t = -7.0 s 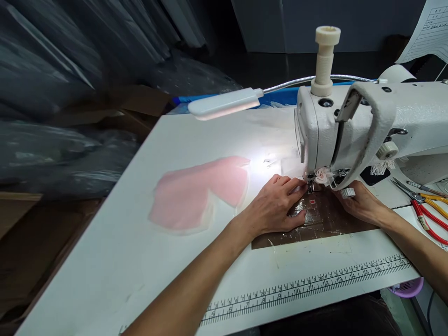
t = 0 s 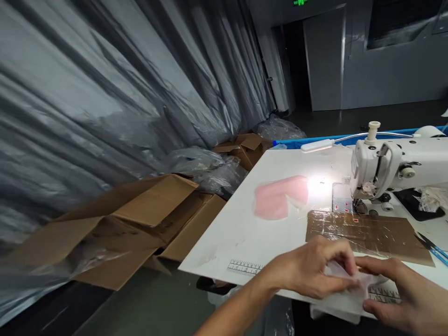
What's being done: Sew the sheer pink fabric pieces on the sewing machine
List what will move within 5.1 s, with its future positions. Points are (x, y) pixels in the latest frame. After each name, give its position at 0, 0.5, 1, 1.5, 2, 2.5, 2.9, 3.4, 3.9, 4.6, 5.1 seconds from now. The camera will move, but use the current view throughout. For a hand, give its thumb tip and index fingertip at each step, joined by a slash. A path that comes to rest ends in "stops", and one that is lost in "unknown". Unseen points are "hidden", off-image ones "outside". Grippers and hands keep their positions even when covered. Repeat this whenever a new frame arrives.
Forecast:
sheer pink fabric piece: (344, 291) (350, 225) (354, 226) (342, 225) (345, 226) (345, 227) (345, 227) (351, 229) stops
left hand: (358, 290)/(348, 278) (333, 213)/(338, 204) (346, 224)/(344, 214) (339, 217)/(331, 207) (342, 221)/(333, 208) (341, 221)/(333, 209) (341, 216)/(334, 208) (352, 224)/(351, 218) (351, 218)/(354, 208) stops
right hand: (366, 305)/(348, 260) (369, 217)/(376, 223) (356, 227)/(353, 222) (360, 226)/(348, 218) (364, 229)/(350, 222) (368, 229)/(352, 222) (369, 240)/(352, 237) (368, 238)/(352, 235) (364, 231)/(351, 221) stops

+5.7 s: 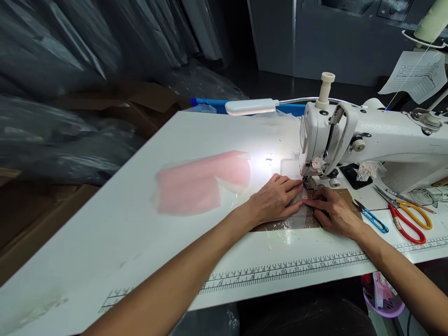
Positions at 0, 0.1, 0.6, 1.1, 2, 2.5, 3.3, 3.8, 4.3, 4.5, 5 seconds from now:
left hand: (301, 201)/(303, 190) (302, 201)/(303, 190) (301, 203)/(302, 200) (301, 203)/(302, 194) (302, 210)/(300, 209) (303, 202)/(302, 204) (304, 208)/(302, 209) (305, 210)/(304, 211) (302, 217)/(304, 212) (299, 216)/(303, 208) (297, 215)/(304, 201)
right hand: (315, 207)/(301, 203) (315, 207)/(301, 203) (316, 207)/(301, 202) (315, 207)/(301, 200) (324, 196)/(312, 193) (322, 198)/(310, 194) (320, 199)/(307, 193) (318, 203)/(304, 197) (317, 205)/(303, 198) stops

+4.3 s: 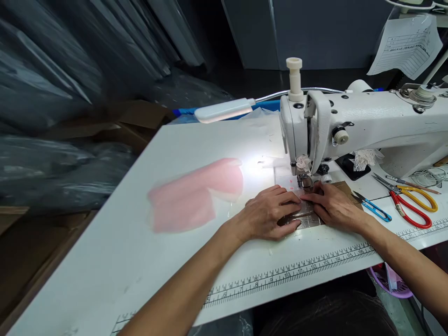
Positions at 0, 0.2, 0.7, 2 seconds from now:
sheer pink fabric piece: (302, 203) (301, 203) (299, 201) (293, 182)
left hand: (299, 217)/(301, 211) (297, 216)/(300, 207) (295, 215)/(300, 200) (298, 205)/(295, 189)
right hand: (314, 202)/(299, 196) (312, 201)/(297, 192) (312, 203)/(297, 196) (315, 180)/(322, 191)

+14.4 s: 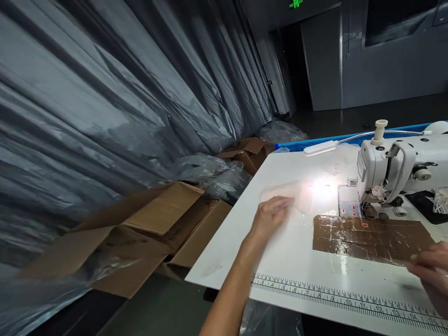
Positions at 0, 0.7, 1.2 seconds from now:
sheer pink fabric piece: (283, 203) (357, 237) (355, 235)
left hand: (286, 206)/(295, 202) (329, 207)/(333, 204) (323, 177)/(323, 173)
right hand: (422, 272)/(406, 270) (379, 257)/(372, 252) (366, 239)/(373, 241)

